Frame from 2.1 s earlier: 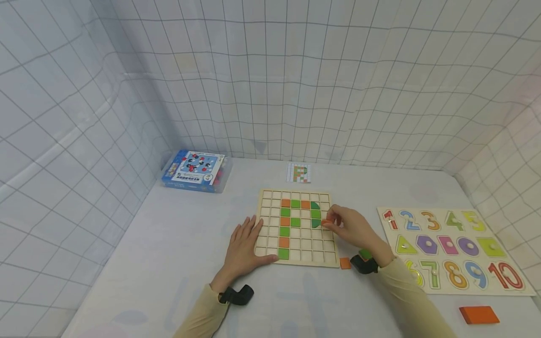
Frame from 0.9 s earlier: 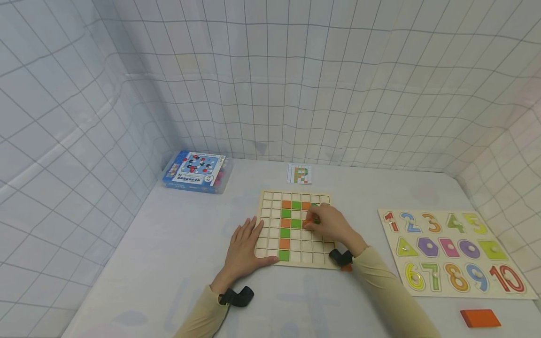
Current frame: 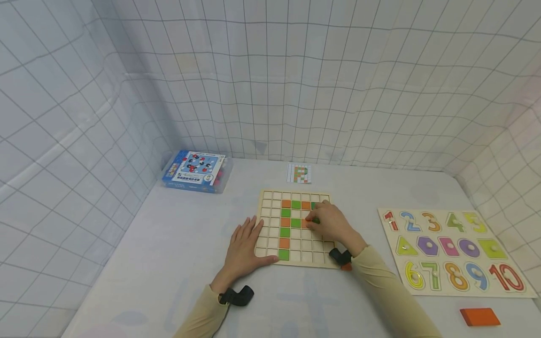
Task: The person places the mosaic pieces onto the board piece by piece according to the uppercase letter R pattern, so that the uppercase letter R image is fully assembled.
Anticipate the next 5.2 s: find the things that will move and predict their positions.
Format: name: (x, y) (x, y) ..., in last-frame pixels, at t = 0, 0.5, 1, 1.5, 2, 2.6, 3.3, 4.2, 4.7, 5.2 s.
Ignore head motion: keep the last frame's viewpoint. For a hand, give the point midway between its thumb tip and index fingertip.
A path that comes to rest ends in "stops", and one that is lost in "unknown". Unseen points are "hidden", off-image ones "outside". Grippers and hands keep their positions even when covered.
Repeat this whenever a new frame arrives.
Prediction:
right hand: (297, 224) (298, 224) (303, 219) (322, 221) (332, 233) (334, 248) (333, 259) (335, 263) stops

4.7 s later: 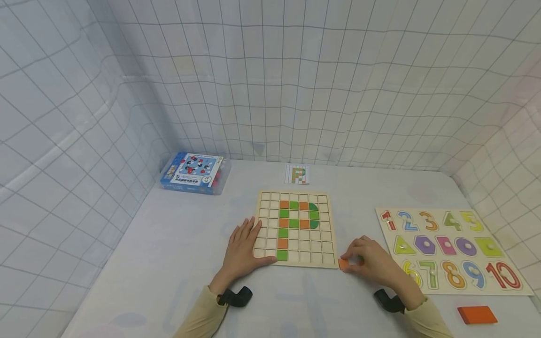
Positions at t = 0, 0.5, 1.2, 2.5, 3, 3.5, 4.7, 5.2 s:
orange square tile: (344, 264) (346, 266) (330, 247) (295, 232) stops
right hand: (333, 265) (335, 266) (320, 249) (285, 233) (285, 233) (288, 234) (306, 224) (335, 227)

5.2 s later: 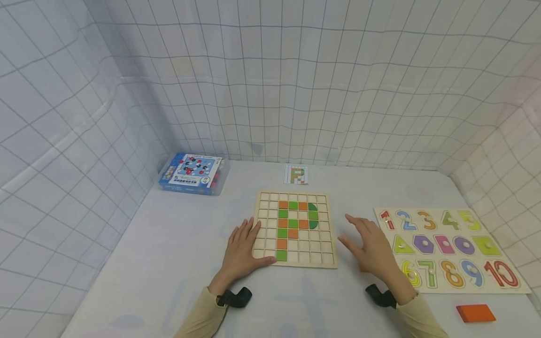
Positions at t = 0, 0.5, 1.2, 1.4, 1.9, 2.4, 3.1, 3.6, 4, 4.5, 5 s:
green square tile: (364, 252) (364, 252) (364, 252) (364, 252) (364, 252) (363, 252) (363, 251) (360, 250) (345, 242) (320, 239) (306, 244)
right hand: (333, 227) (346, 237) (350, 246) (350, 249) (352, 253) (353, 254) (350, 253) (348, 252) (336, 244) (312, 240) (298, 244)

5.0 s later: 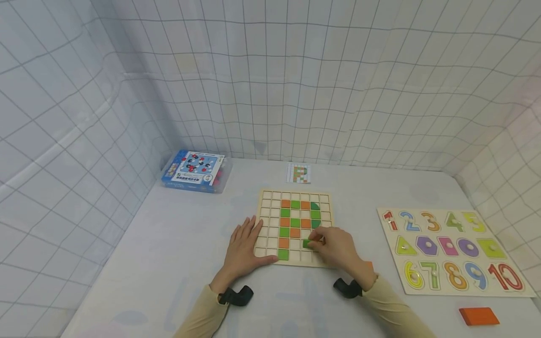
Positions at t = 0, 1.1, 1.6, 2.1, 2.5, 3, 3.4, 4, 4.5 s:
right hand: (300, 244) (300, 243) (300, 244) (299, 246) (305, 241) (326, 240) (344, 245) (354, 259) (354, 265)

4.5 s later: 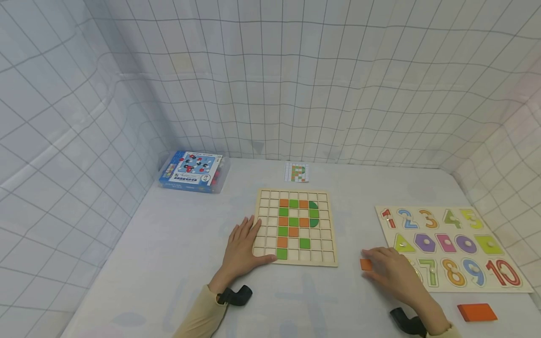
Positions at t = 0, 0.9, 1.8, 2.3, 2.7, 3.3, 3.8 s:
orange square tile: (366, 264) (367, 265) (358, 261) (330, 248) (319, 252) (317, 255) (316, 255)
right hand: (353, 263) (356, 267) (348, 262) (321, 249) (308, 250) (307, 253) (308, 256)

